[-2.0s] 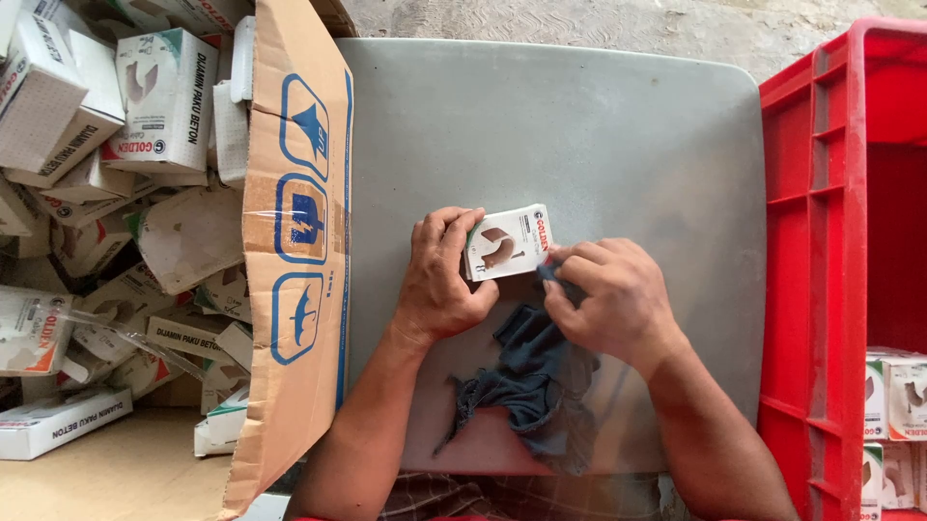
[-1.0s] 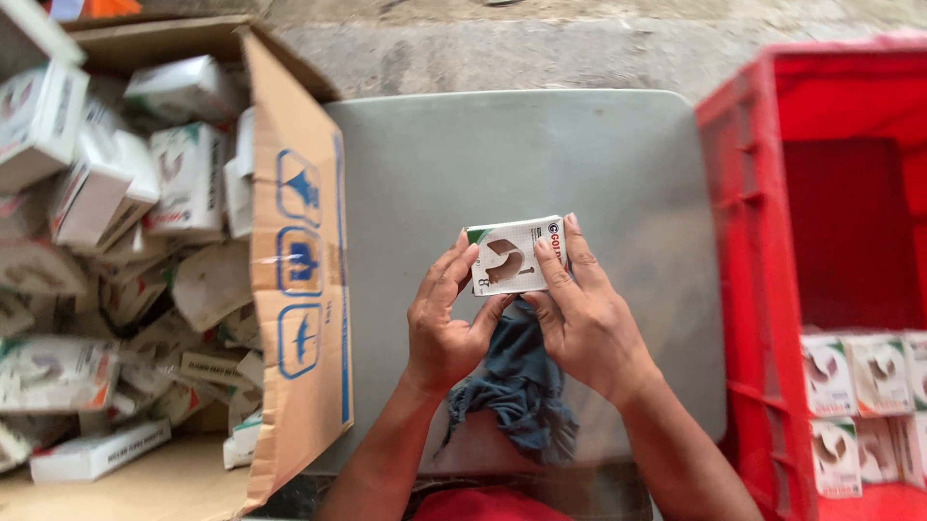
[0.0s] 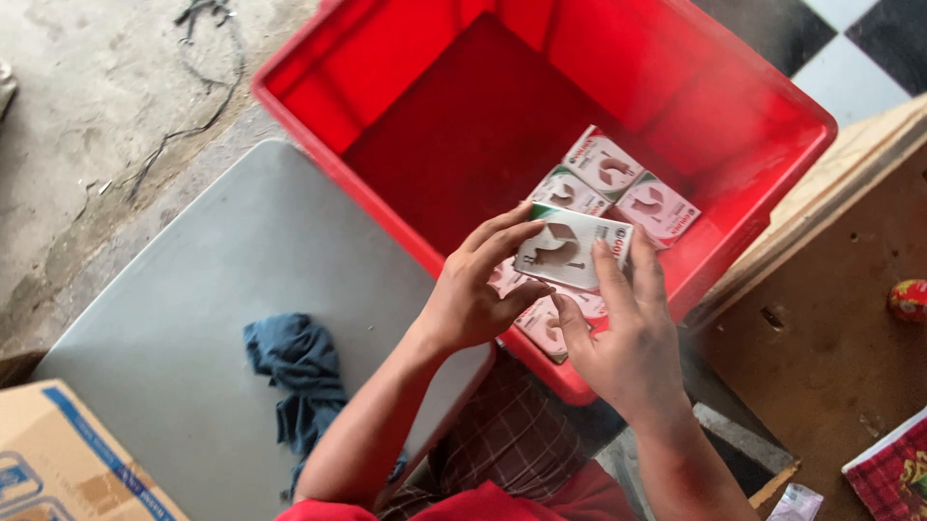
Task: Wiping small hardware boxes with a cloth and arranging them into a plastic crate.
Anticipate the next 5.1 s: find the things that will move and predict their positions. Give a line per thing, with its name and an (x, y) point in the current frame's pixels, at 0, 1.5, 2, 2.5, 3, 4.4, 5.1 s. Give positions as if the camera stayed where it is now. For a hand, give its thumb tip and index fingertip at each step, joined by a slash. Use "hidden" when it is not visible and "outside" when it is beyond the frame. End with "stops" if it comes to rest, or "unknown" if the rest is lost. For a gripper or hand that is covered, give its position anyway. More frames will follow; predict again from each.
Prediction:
white Golden cable clip box: (574, 249) (619, 232) (622, 234) (625, 230) (557, 297) hidden hidden
left hand: (554, 291)/(541, 224) (599, 265)/(614, 248) (603, 279)/(608, 250) (592, 278)/(611, 228) (504, 296)/(497, 251) outside outside
right hand: (561, 298)/(600, 244) (634, 263)/(629, 249) (645, 262)/(642, 263) (645, 254)/(627, 240) (545, 286)/(530, 259) outside outside

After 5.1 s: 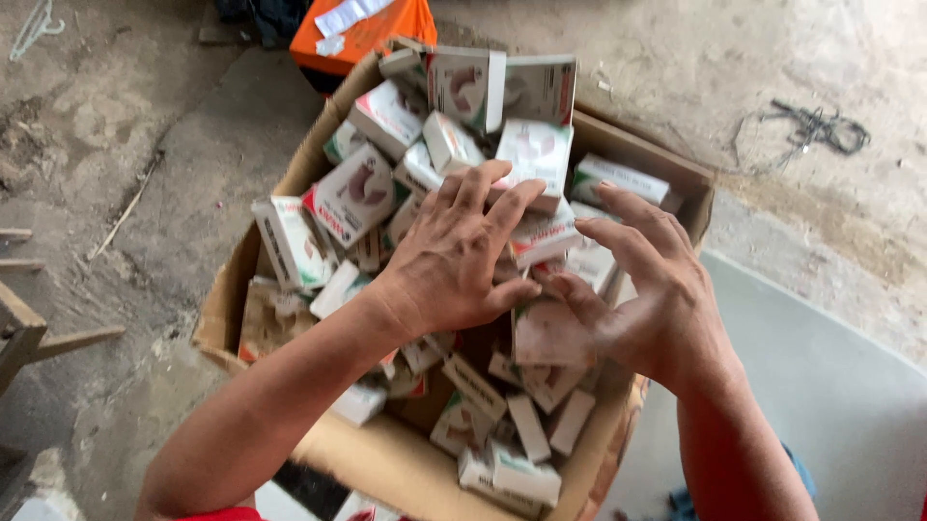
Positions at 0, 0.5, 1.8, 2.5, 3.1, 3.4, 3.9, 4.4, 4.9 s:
white Golden cable clip box: (539, 90) (539, 90) (503, 82) (486, 159) (509, 232) (494, 229) (478, 242) (502, 237) (510, 248)
white Golden cable clip box marked 9: (461, 87) (461, 87) (463, 93) (452, 164) (466, 236) (480, 283) (487, 308) (493, 327) (504, 337)
white Golden cable clip box: (532, 159) (528, 169) (495, 223) (495, 223) hidden hidden hidden hidden hidden
left hand: (538, 289)/(537, 183) (541, 275)/(528, 152) (474, 147)/(441, 46) (478, 200)/(480, 95) (478, 234)/(502, 158) (461, 237)/(481, 195) (461, 277)/(493, 229) (476, 332)/(513, 224) (484, 344)/(469, 200)
right hand: (555, 278)/(582, 224) (514, 256)/(527, 155) (499, 144)/(524, 103) (496, 174)/(500, 163) (514, 185)/(498, 186) (510, 227)/(475, 219) (485, 293)/(465, 255) (520, 254)/(511, 243) (551, 273)/(565, 218)

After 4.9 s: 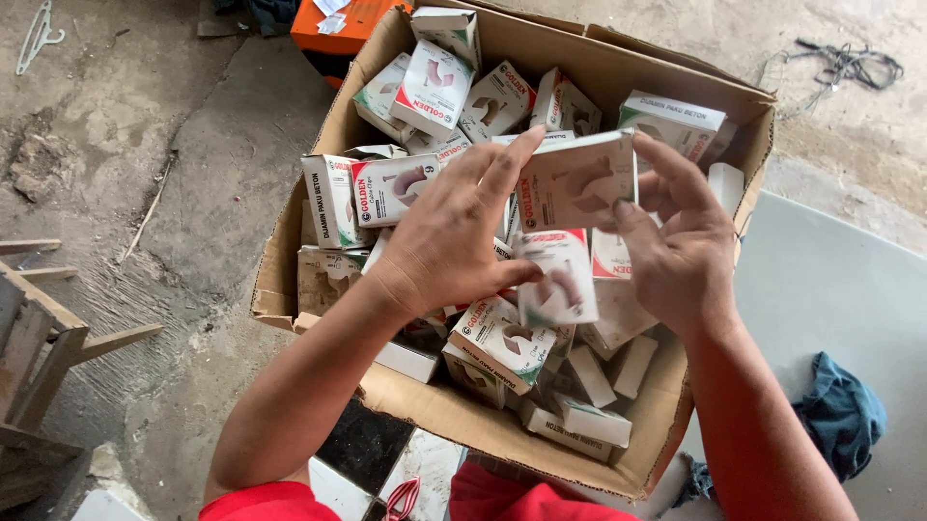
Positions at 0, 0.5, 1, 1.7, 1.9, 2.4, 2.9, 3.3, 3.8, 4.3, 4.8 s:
blue cloth: (833, 423) (833, 423) (833, 423) (833, 423) (833, 423) (833, 423) (833, 423) (833, 423) (791, 453) (777, 468) (770, 459)
white Golden cable clip box: (577, 181) (559, 204) (545, 214) (606, 210) (686, 224) (911, 402) (869, 418) (800, 394) (790, 380) (788, 382) (790, 372)
left hand: (557, 283)/(536, 127) (529, 247)/(531, 150) (533, 252)/(530, 197) (579, 280)/(571, 212) (644, 301)/(649, 217) outside (855, 471)/(859, 376) (773, 423)/(791, 341) (777, 409)/(782, 332) (782, 412)/(777, 344) (777, 402)/(785, 335)
right hand: (620, 204)/(637, 140) (563, 270)/(590, 173) (585, 262)/(568, 239) (617, 276)/(616, 243) (682, 302)/(694, 262) (897, 487)/outside (860, 467)/(876, 433) (849, 421)/(852, 397) (834, 399)/(829, 375) (805, 426)/(796, 397) (817, 382)/(824, 368)

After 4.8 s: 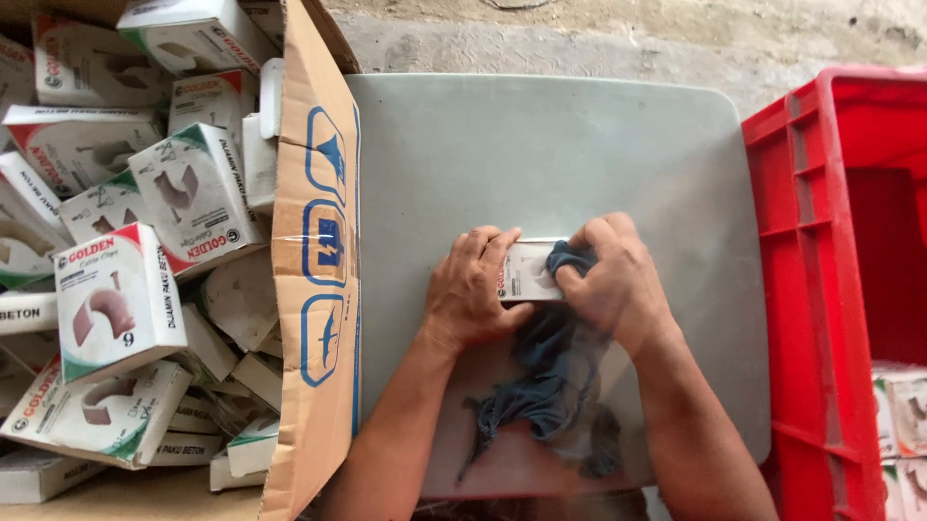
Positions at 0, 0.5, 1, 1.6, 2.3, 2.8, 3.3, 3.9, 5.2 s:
left hand: (534, 307)/(517, 231) (530, 310)/(526, 233) (537, 305)/(525, 231) (526, 307)/(529, 225) (530, 310)/(532, 231) (526, 310)/(530, 229) (527, 309)/(531, 229) (518, 311)/(532, 244) (530, 312)/(529, 236)
right hand: (564, 268)/(570, 249) (569, 298)/(567, 294) (555, 279)/(548, 259) (520, 317)/(512, 291) (558, 296)/(554, 286) (538, 305)/(531, 298) (532, 271)/(520, 253) (571, 260)/(568, 255) (567, 313)/(554, 306)

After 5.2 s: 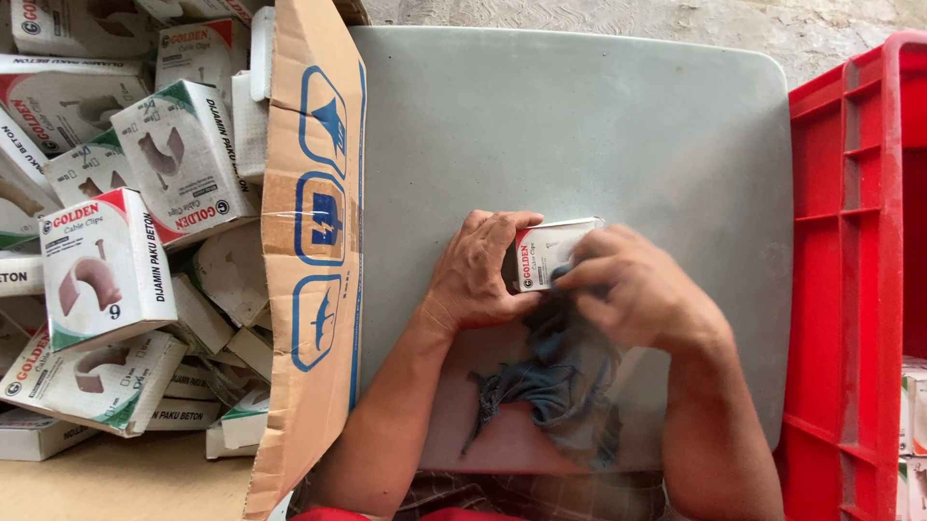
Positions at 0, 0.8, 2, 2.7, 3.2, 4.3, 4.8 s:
white Golden cable clip box: (556, 255) (558, 250) (541, 255) (534, 253) (552, 244) (524, 239) (517, 238)
left hand: (539, 298)/(542, 217) (535, 291)/(538, 211) (537, 293)/(546, 221) (527, 294)/(536, 216) (537, 289)/(535, 204) (533, 250)/(528, 214) (523, 243)/(522, 208)
right hand: (577, 300)/(564, 292) (530, 282)/(520, 270) (531, 287)/(525, 275) (562, 305)/(530, 283) (541, 285)/(522, 279) (530, 267)/(520, 243) (527, 268)/(520, 238)

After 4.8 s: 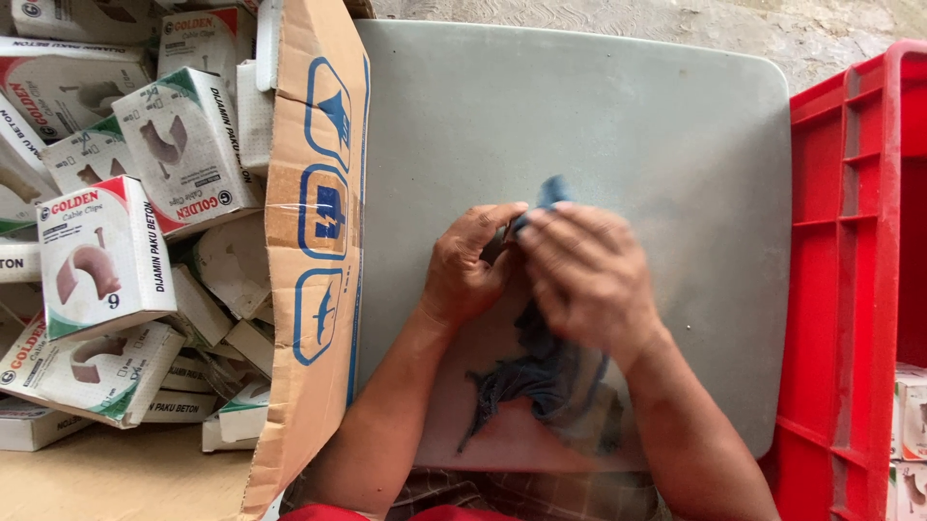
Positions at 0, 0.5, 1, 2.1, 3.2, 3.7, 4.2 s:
white Golden cable clip box: (519, 236) (538, 232) (536, 230) (537, 226) (543, 227) (539, 220) (533, 222)
left hand: (525, 241)/(525, 207) (517, 239)/(515, 207) (520, 242)/(514, 205) (526, 241)/(518, 200) (510, 242)/(517, 195) (522, 231)/(515, 182) (509, 237)/(513, 186)
right hand: (529, 266)/(522, 236) (565, 251)/(551, 238) (566, 253)/(550, 240) (564, 247)/(551, 235) (569, 236)/(566, 222) (561, 225)/(558, 213) (559, 246)/(542, 232)

